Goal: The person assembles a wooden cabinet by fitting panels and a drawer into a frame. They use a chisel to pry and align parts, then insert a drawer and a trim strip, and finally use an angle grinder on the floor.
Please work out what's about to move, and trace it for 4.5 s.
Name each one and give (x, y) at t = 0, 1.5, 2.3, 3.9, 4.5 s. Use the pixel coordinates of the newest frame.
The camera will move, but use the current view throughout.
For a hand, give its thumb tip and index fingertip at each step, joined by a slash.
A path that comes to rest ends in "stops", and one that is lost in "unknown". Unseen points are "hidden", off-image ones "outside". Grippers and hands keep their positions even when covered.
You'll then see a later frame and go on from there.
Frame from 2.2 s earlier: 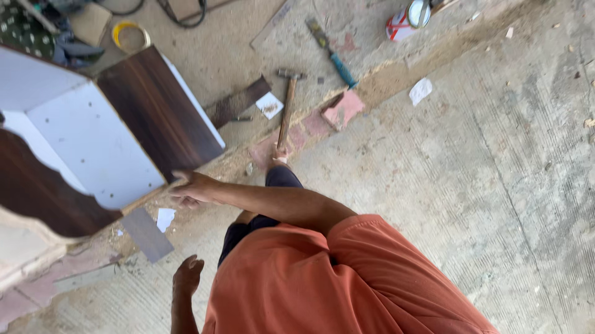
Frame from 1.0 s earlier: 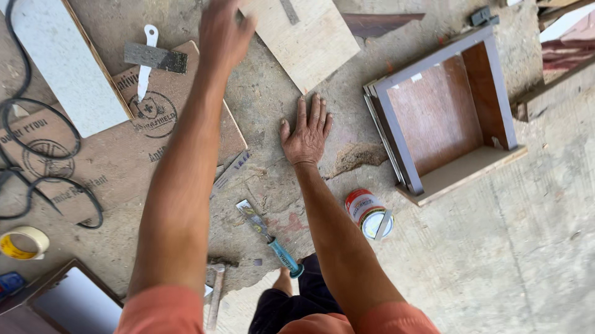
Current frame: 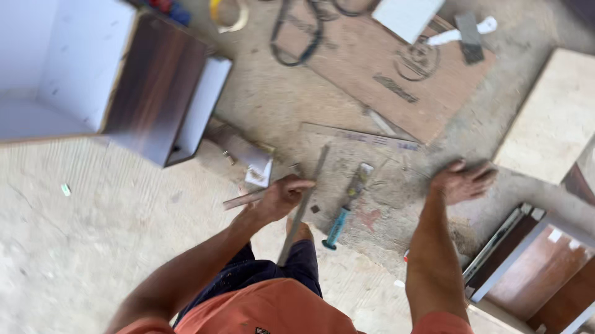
dark brown trim strip: (305, 202) (120, 198) (83, 181) (35, 143) (23, 130)
left hand: (305, 186)/(317, 182) (98, 215)/(94, 202) (62, 173)/(68, 168) (20, 144)/(13, 138) (14, 141)/(6, 154)
right hand: (469, 150)/(500, 153) (137, 185)/(132, 175) (99, 146)/(86, 132) unknown

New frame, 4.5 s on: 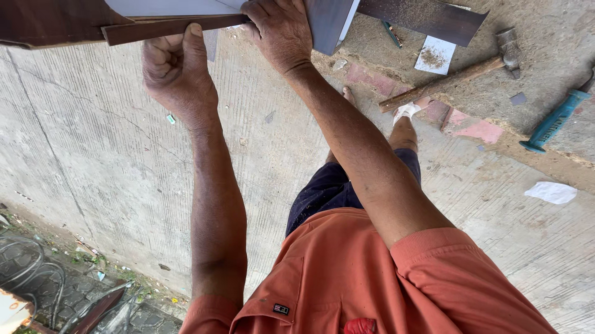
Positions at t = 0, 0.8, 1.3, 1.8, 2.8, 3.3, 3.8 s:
dark brown trim strip: (175, 28) (211, 22) (225, 22) (212, 18) (186, 20) (185, 23) (180, 24)
left hand: (192, 30)/(189, 47) (179, 36)/(180, 39) unknown
right hand: (240, 26)/(248, 11) (247, 15)/outside (242, 11)/outside (243, 7)/outside (242, 17)/(243, 4) stops

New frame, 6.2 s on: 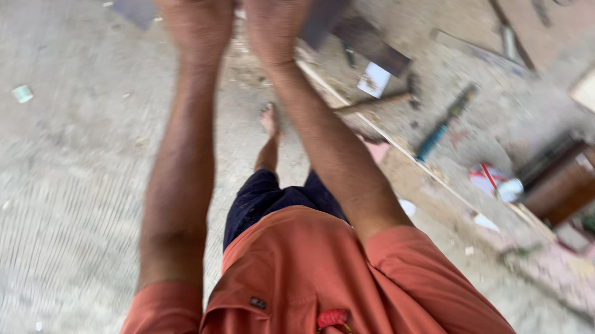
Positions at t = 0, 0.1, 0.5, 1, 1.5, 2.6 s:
dark brown trim strip: hidden hidden (306, 84) (424, 166) (449, 169) hidden
chisel with teal handle: (445, 122) (445, 122) (445, 122) (445, 122) (445, 122) (459, 51)

